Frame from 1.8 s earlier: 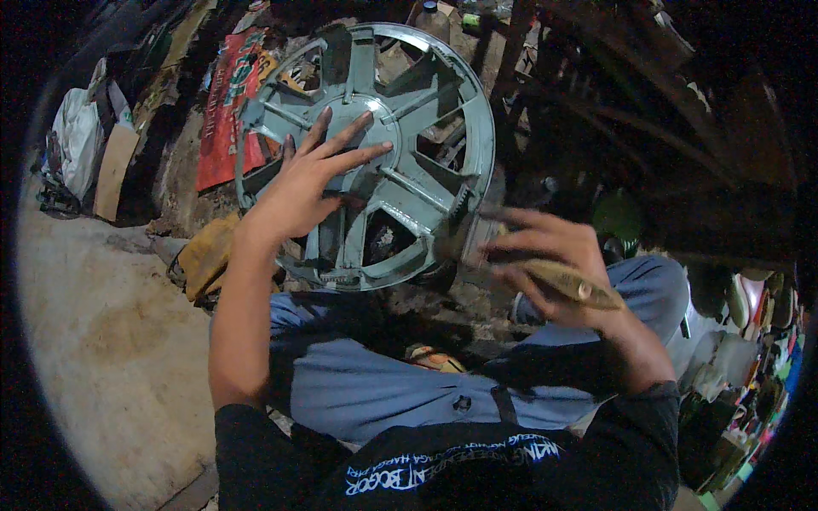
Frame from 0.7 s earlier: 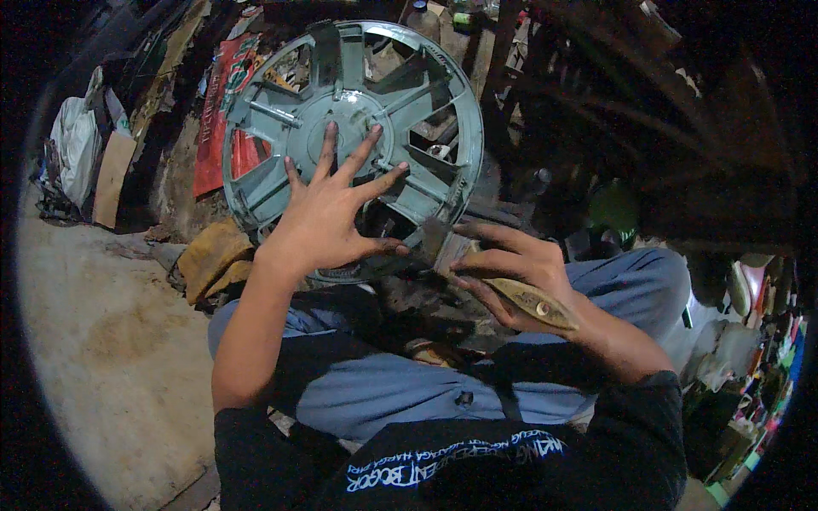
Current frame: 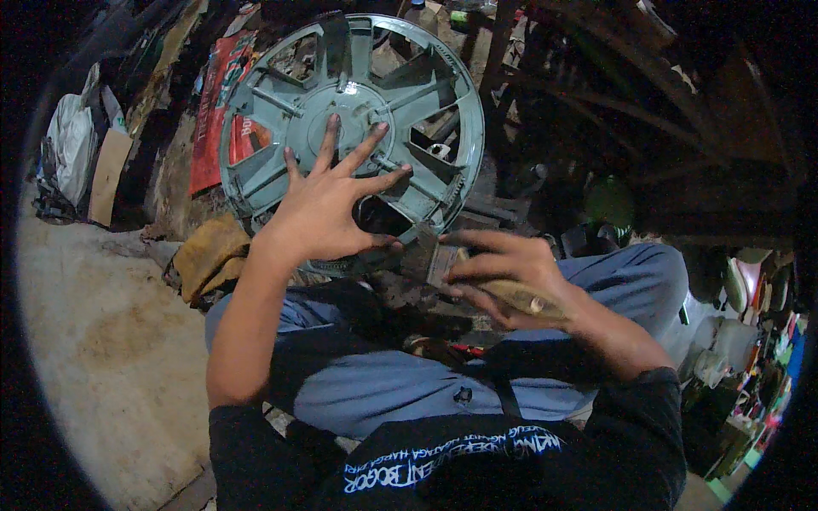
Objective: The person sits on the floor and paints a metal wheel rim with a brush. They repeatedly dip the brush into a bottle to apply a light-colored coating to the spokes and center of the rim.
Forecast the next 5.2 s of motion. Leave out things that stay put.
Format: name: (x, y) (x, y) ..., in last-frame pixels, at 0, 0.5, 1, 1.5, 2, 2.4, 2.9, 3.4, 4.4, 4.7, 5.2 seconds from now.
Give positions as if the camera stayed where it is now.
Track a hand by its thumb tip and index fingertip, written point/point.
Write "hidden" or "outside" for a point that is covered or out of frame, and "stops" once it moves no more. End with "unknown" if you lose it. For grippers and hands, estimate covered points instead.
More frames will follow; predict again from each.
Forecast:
wooden-handled paintbrush: (483, 277) (484, 271) (485, 287) (524, 224) (514, 227) (541, 191) (509, 255) (562, 220) (558, 187) (528, 236) (519, 256)
left hand: (389, 251)/(401, 173) (370, 255)/(396, 181) (356, 262)/(391, 190) (348, 270)/(389, 198) unknown
right hand: (474, 277)/(465, 273) (471, 286)/(463, 282) (484, 284)/(463, 273) (508, 236)/(494, 219) (504, 229)/(489, 213) (517, 204)/(507, 188) (489, 272)/(478, 253) (535, 230)/(531, 213) (538, 198)/(528, 180) (515, 245)/(510, 228) (502, 265)/(491, 256)

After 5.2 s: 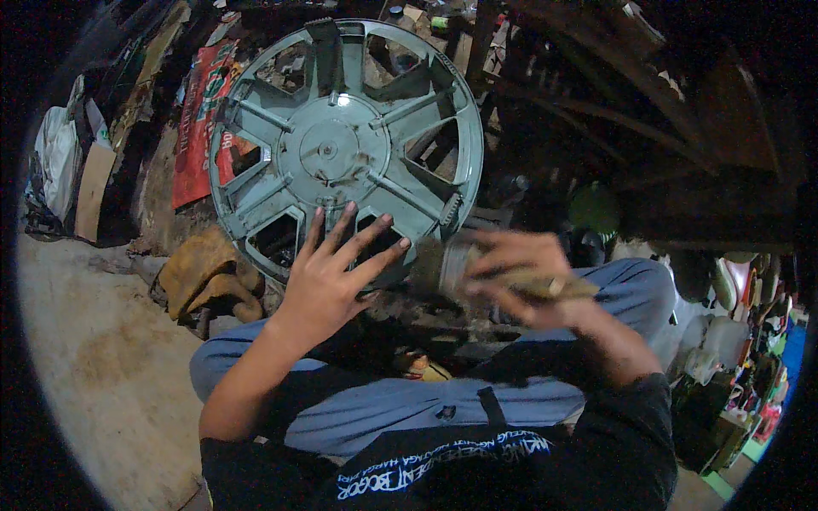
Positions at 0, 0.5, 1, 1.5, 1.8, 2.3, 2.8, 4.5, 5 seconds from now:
wooden-handled paintbrush: (501, 276) (503, 264) (495, 279) (510, 270) (564, 165) (574, 176) (552, 183) (542, 125) (557, 103)
left hand: (369, 298)/(404, 242) (366, 298)/(400, 246) (366, 298)/(402, 244) (354, 298)/(394, 249) (329, 298)/(371, 262) (311, 298)/(356, 267) (310, 300)/(352, 269) (295, 302)/(344, 272) (295, 301)/(342, 272)
right hand: (483, 285)/(472, 278) (483, 286)/(474, 277) (480, 284)/(470, 274) (489, 276)/(478, 266) (536, 163)/(536, 150) (544, 171)/(547, 155) (531, 184)/(520, 161) (513, 138)/(507, 128) (525, 124)/(516, 108)

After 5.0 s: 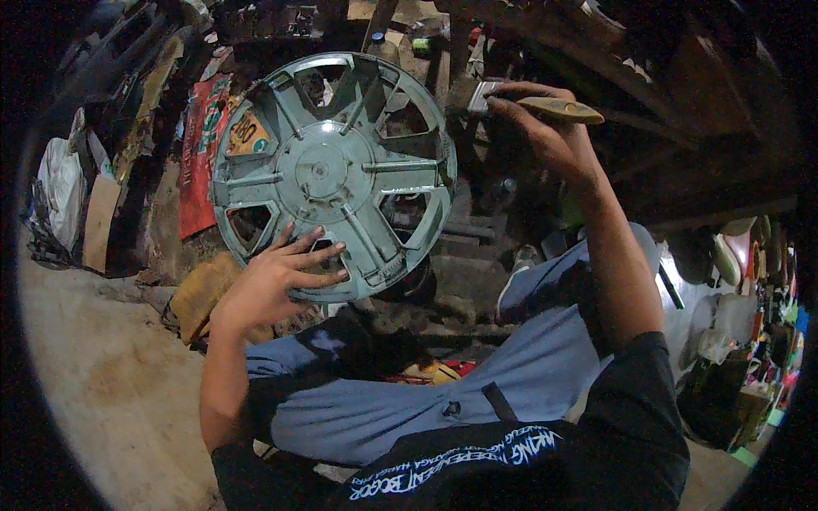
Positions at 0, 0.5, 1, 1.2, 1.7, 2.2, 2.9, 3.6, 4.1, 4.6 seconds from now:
wooden-handled paintbrush: (521, 103) (510, 204) (481, 268) (491, 228) (485, 238) (483, 248) (480, 285) (498, 229) (476, 258) (487, 243)
left hand: (300, 310)/(342, 280) (311, 312)/(316, 273) (367, 243)/(361, 177) (357, 250)/(362, 189) (349, 252)/(358, 193) (352, 247)/(360, 190) (357, 247)/(366, 189) (351, 246)/(362, 189) stops
right hand: (494, 126)/(485, 114) (494, 224)/(485, 212) (467, 282)/(453, 267) (479, 241)/(467, 229) (477, 246)/(461, 238) (477, 273)/(449, 249) (479, 287)/(462, 270) (478, 268)/(457, 242) (477, 272)/(450, 249) (492, 256)/(458, 239)

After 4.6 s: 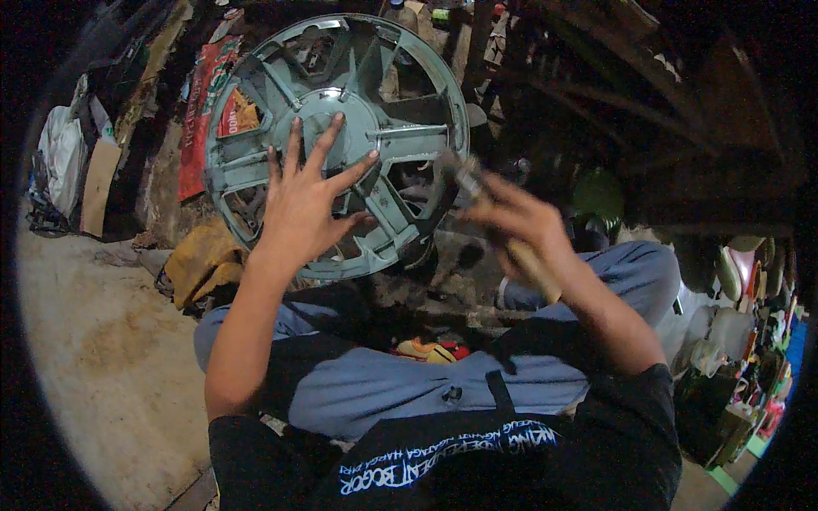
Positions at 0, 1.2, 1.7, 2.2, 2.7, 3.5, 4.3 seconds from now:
wooden-handled paintbrush: (501, 224) (509, 228) (519, 202) (528, 194) (497, 262) (523, 221) (555, 149)
right hand: (505, 238)/(471, 216) (491, 242)/(472, 231) (497, 220)/(482, 206) (501, 215)/(488, 200) (492, 242)/(481, 237) (506, 214)/(500, 198) (527, 156)/(520, 142)

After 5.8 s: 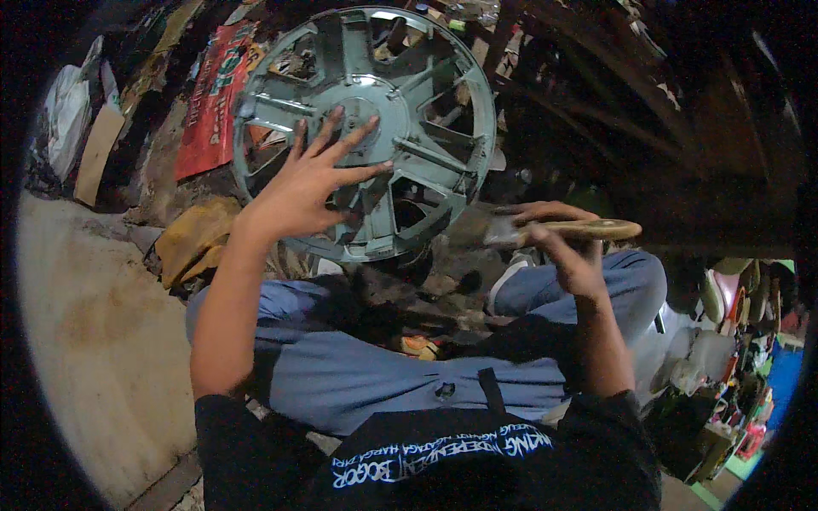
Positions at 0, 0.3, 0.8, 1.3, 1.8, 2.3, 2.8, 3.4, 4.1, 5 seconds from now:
wooden-handled paintbrush: (539, 231) (538, 270) (483, 310) (513, 259) (465, 299) (468, 286) (489, 275) (471, 282) (469, 275) (472, 267)
left hand: (336, 208)/(385, 167) (364, 235)/(393, 181) (377, 256)/(403, 187) (389, 259)/(405, 195) (385, 257)/(404, 196) (395, 257)/(409, 195) (399, 256)/(412, 193) (393, 258)/(410, 194) (382, 259)/(408, 198) unknown
right hand: (529, 235)/(519, 221) (539, 265)/(532, 257) (473, 325)/(480, 304) (489, 268)/(490, 253) (471, 295)/(464, 283) (469, 281)/(459, 267) (461, 293)/(451, 273) (461, 286)/(461, 277) (461, 289)/(450, 221) (460, 274)/(451, 215)

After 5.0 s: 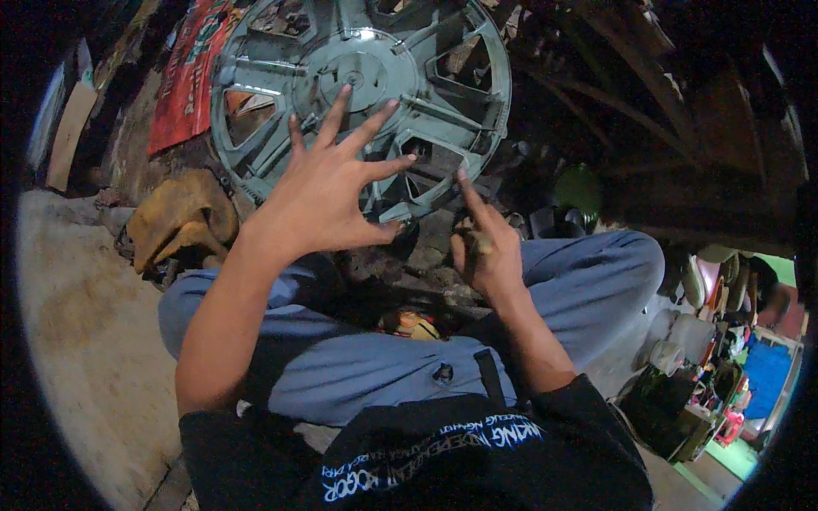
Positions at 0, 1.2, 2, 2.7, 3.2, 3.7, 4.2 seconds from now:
wooden-handled paintbrush: (473, 239) (480, 261) (510, 230) (523, 233) (545, 235) (573, 178) (516, 238)
right hand: (457, 247)/(453, 183) (478, 250)/(468, 239) (496, 217)/(496, 202) (498, 233)/(494, 215) (525, 235)/(519, 211) (553, 181)/(563, 158) (506, 241)/(495, 216)

